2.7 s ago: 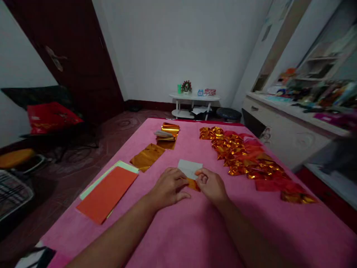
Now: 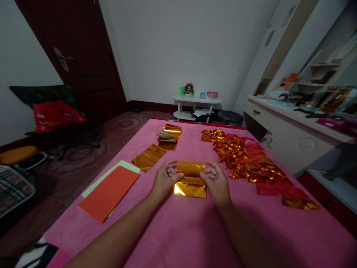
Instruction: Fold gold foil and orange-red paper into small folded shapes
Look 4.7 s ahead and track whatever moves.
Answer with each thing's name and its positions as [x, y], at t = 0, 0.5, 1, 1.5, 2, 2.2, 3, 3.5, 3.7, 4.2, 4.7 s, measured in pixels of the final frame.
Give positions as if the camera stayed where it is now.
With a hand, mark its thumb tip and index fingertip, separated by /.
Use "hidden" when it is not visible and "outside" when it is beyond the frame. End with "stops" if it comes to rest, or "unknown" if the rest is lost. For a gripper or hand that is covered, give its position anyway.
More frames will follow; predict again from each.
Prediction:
left hand: [185, 174]/[178, 162] [185, 176]/[184, 170] [184, 175]/[183, 163] [184, 178]/[185, 170] [185, 175]/[187, 174] [185, 175]/[187, 174] [186, 175]/[189, 176] [185, 175]/[189, 176] [184, 174]/[185, 177] stops
right hand: [202, 172]/[206, 163] [196, 177]/[195, 172] [196, 177]/[195, 165] [196, 179]/[195, 170] [199, 175]/[197, 172] [200, 174]/[199, 172] [202, 174]/[204, 174] [201, 173]/[199, 173] [202, 173]/[202, 173] [204, 171]/[206, 173] [206, 172]/[212, 174]

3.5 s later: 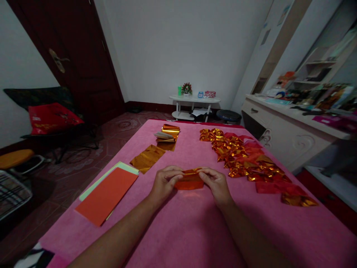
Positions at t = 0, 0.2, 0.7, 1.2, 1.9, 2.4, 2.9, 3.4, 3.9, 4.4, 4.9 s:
gold foil sheet with gray-white backing: [190, 179] [190, 180] [192, 181] [193, 180] [192, 182] [194, 185] [192, 189] [189, 190] stops
left hand: [183, 175]/[187, 176] [183, 174]/[184, 177] [182, 174]/[183, 177] [181, 174]/[182, 177] [180, 173]/[180, 178] [180, 176]/[174, 177] [182, 184]/[190, 182] [187, 184]/[188, 183] [184, 184]/[188, 184] [183, 175]/[189, 168] [187, 178]/[186, 180]
right hand: [199, 173]/[197, 172] [201, 173]/[201, 173] [202, 171]/[205, 173] [205, 171]/[211, 174] [204, 171]/[211, 173] [201, 172]/[209, 176] [201, 177]/[203, 178] [196, 179]/[189, 176] [197, 183]/[194, 174] [195, 179]/[191, 180] [193, 179]/[194, 176]

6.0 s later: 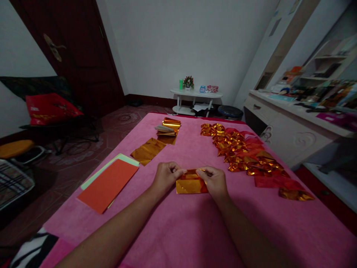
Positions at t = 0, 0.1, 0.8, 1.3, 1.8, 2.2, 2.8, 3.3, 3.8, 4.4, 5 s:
gold foil sheet with gray-white backing: [191, 182] [191, 182] [198, 169] [184, 162] [183, 161] [191, 174] [195, 170] [190, 170] [189, 169] [186, 175] [192, 172]
left hand: [185, 170]/[180, 175] [185, 170]/[178, 175] [178, 161]/[177, 168] [183, 162]/[182, 169] [174, 156]/[173, 164] [185, 166]/[182, 169] [184, 165]/[184, 159] [185, 166]/[181, 154] [181, 162]/[177, 153] [187, 170]/[180, 153] [191, 172]/[187, 158]
right hand: [197, 170]/[195, 172] [197, 169]/[198, 174] [209, 164]/[206, 162] [192, 179]/[185, 178] [202, 170]/[197, 167] [191, 174]/[191, 173] [197, 167]/[196, 171] [199, 167]/[197, 169] [201, 165]/[201, 162] [195, 170]/[196, 161] [199, 167]/[204, 169]

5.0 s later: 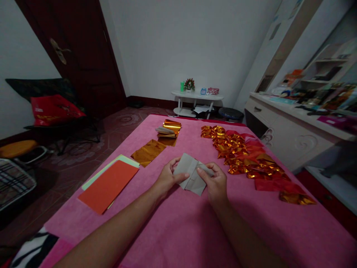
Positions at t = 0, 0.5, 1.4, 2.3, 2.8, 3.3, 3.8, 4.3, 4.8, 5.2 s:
gold foil sheet with gray-white backing: [191, 174] [191, 176] [189, 176] [188, 171] [188, 171] [188, 170] [191, 168] [193, 160] stops
left hand: [190, 174]/[187, 160] [186, 168]/[181, 156] [173, 175]/[186, 176] [181, 169]/[179, 174] [178, 171]/[179, 166] [184, 177]/[180, 163] [187, 168]/[186, 163] [190, 161]/[188, 160] [186, 160]/[186, 151] [189, 166]/[188, 160]
right hand: [198, 169]/[203, 171] [199, 166]/[203, 163] [207, 185]/[196, 180] [200, 174]/[202, 179] [198, 174]/[201, 167] [195, 176]/[199, 174] [196, 171]/[198, 170] [202, 163]/[206, 161] stops

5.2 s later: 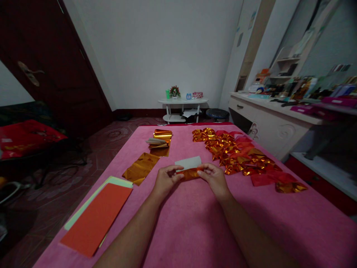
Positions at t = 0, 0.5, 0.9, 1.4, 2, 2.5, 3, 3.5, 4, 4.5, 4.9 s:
gold foil sheet with gray-white backing: [189, 168] [188, 168] [189, 169] [188, 175] [190, 174] [188, 174] [185, 175] [186, 174] [187, 174] [187, 187] [185, 187]
left hand: [185, 175]/[184, 169] [183, 172]/[182, 174] [184, 174]/[181, 174] [181, 176]/[181, 176] [188, 182]/[192, 181] [186, 183]/[190, 183] [210, 213]/[192, 180] [198, 209]/[189, 184] [189, 187]/[188, 189] [182, 194]/[185, 193] [184, 204]/[189, 197]
right hand: [197, 171]/[199, 168] [199, 169]/[198, 167] [200, 168]/[203, 167] [200, 174]/[198, 172] [200, 174]/[197, 172] [190, 196]/[191, 176] [196, 193]/[192, 177] [196, 196]/[191, 179] [204, 185]/[200, 172] [201, 196]/[191, 195] [205, 202]/[191, 194]

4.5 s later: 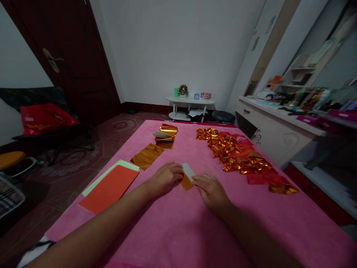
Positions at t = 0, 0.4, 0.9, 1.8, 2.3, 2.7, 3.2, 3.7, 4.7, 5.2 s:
left hand: [183, 180]/[185, 181] [184, 188]/[189, 184] [185, 190]/[189, 190] [184, 185]/[183, 189] [184, 186]/[182, 189] [183, 185]/[187, 187] [186, 188]/[190, 187] [188, 193]/[192, 191] [190, 195]/[193, 195] [190, 195]/[195, 192]
right hand: [199, 185]/[191, 183] [203, 190]/[191, 182] [196, 190]/[192, 192] [195, 188]/[195, 192] [195, 189]/[194, 191] [194, 189]/[194, 185] [201, 182]/[199, 174] [203, 184]/[195, 182] [197, 186]/[197, 188] [199, 186]/[199, 189]

